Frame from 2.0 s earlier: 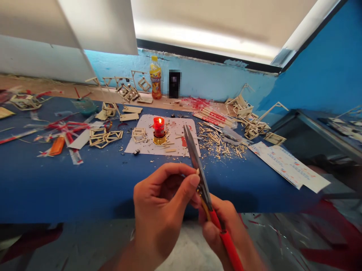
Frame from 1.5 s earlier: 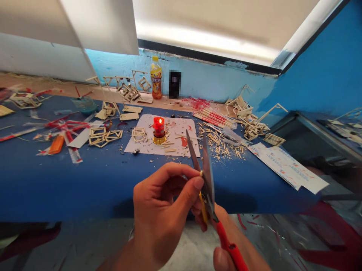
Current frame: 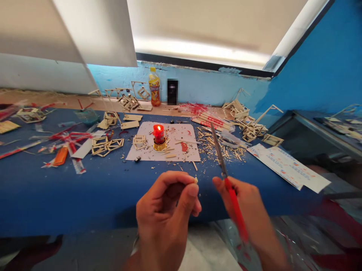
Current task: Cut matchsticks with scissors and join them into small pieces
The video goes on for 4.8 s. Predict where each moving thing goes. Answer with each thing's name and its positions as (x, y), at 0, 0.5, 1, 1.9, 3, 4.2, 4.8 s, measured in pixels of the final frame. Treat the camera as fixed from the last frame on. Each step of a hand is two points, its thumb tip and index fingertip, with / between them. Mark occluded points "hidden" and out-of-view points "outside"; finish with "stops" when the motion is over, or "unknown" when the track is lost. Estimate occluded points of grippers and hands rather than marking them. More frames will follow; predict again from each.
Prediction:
red and yellow scissors: (227, 181) (225, 162) stops
short wooden stick: (196, 181) (188, 179) (184, 174) (189, 180) (190, 194) (187, 202) (168, 176)
short wooden stick: (195, 166) (195, 166) (195, 166) (197, 178) (195, 185) (191, 190) (174, 163)
left hand: (194, 179)/(195, 182) (188, 176)/(192, 177) (186, 173)/(185, 170) (192, 181)/(189, 173) (200, 190)/(194, 184) (193, 193)/(190, 188) (173, 170)/(168, 168)
right hand: (211, 177)/(220, 197) (226, 162)/(229, 161) (193, 167)/(197, 166) (200, 181)/(198, 183) (199, 185)/(196, 190) (195, 193)/(195, 195) (187, 142)/(187, 137)

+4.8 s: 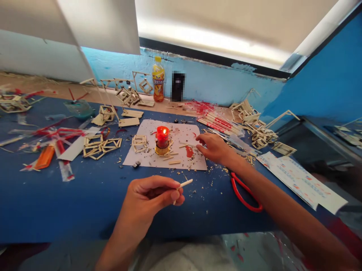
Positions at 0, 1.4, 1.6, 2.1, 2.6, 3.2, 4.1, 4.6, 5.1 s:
short wooden stick: (176, 198) (175, 177) (174, 177) (172, 177) (170, 175) (158, 161) (206, 199) stops
short wooden stick: (186, 183) (180, 175) (178, 176) (173, 172) stops
translucent white glue stick: (194, 146) (211, 125) (195, 123) (185, 121) (188, 123) (188, 123) (251, 190) (242, 188) (249, 191)
left hand: (182, 190)/(176, 186) (179, 173)/(180, 175) (178, 176)/(181, 178) (173, 175)/(176, 173) (168, 174)/(168, 179) (159, 159)/(158, 161) (212, 202)/(205, 203) (212, 203)/(204, 204) (209, 205)/(204, 206)
right hand: (193, 146)/(193, 140) (192, 122)/(193, 126) (175, 118)/(177, 120) (171, 126)/(173, 125) (174, 130)/(171, 127) (173, 131)/(171, 127) (243, 194)/(244, 194) (235, 192)/(233, 190) (229, 194)/(237, 193)

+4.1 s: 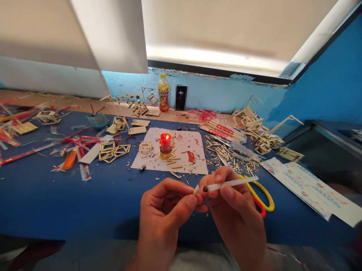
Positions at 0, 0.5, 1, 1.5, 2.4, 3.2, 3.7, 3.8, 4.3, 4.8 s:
short wooden stick: (196, 191) (198, 193) (196, 194) (194, 194) (185, 191) (169, 178) (159, 143) (155, 147) (154, 174) (150, 188)
translucent white glue stick: (231, 183) (226, 182) (230, 184) (236, 188) (231, 193) (224, 163) (196, 131) (195, 141) (195, 154) (195, 154)
left hand: (200, 194)/(194, 194) (201, 195)/(195, 196) (200, 198)/(195, 198) (197, 197)/(192, 196) (187, 193)/(184, 191) (168, 178)/(165, 180) (159, 145)/(159, 146) (156, 149)/(155, 151) (155, 174)/(151, 176) (152, 186)/(146, 194)
right hand: (225, 187)/(225, 186) (219, 186)/(218, 184) (215, 187)/(220, 186) (212, 189)/(217, 189) (203, 189)/(204, 191) (192, 162)/(188, 160) (182, 132)/(179, 135) (187, 139)/(182, 142) (176, 175)/(176, 179) (174, 172)/(173, 176)

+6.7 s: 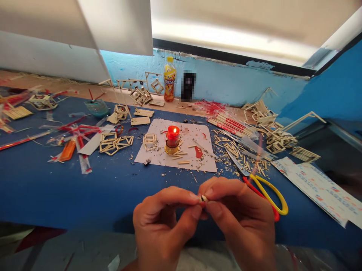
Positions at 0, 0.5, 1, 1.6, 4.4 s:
short wooden stick: (200, 200) (203, 202) (202, 201) (201, 203) (211, 218)
left hand: (202, 205)/(203, 203) (203, 205)/(209, 206) (203, 203)/(207, 206) (202, 203)/(206, 206) (205, 248)/(210, 227)
right hand: (203, 202)/(207, 200) (205, 203)/(207, 206) (205, 201)/(202, 201) (206, 203)/(204, 208) unknown

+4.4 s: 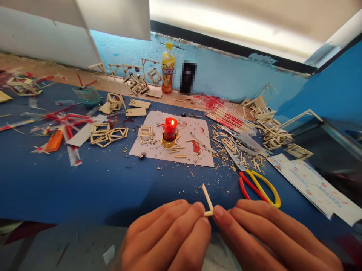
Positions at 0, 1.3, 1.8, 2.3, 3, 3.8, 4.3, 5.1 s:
short wooden stick: (208, 214) (200, 223) (201, 227) (196, 207) (200, 213) hidden hidden (155, 125)
short wooden stick: (208, 197) (194, 198) (189, 203) (188, 187) (197, 198) (192, 206) (189, 217) (143, 117)
left hand: (202, 246)/(208, 223) (198, 220)/(216, 222) (196, 225)/(214, 228) (196, 210)/(205, 209) (198, 223)/(205, 227) (214, 223)/(210, 216) (208, 218)/(210, 215) (163, 122)/(158, 122)

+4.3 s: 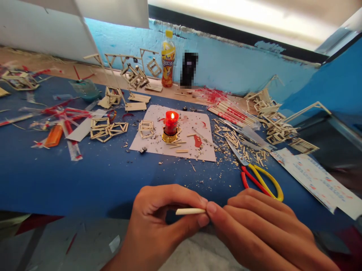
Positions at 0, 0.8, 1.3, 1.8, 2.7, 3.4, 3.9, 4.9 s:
short wooden stick: hidden (155, 117) (176, 148) (219, 209) (221, 195) (215, 189) (206, 179) (204, 246)
short wooden stick: (191, 212) (141, 109) (160, 142) (222, 196) (225, 194) (218, 188) (219, 180) (215, 229)
left hand: (210, 212)/(213, 210) (163, 114)/(158, 114) (179, 150)/(173, 154) (231, 205)/(220, 215) (220, 196)/(231, 200) (213, 191)/(229, 195) (212, 178)/(207, 181) (212, 223)/(208, 223)
right hand: (241, 235)/(206, 212) (191, 109)/(188, 117) (200, 129)/(206, 139) (225, 194)/(213, 189) (224, 196)/(232, 205) (220, 192)/(221, 196) (222, 191)/(232, 182) (212, 223)/(217, 242)

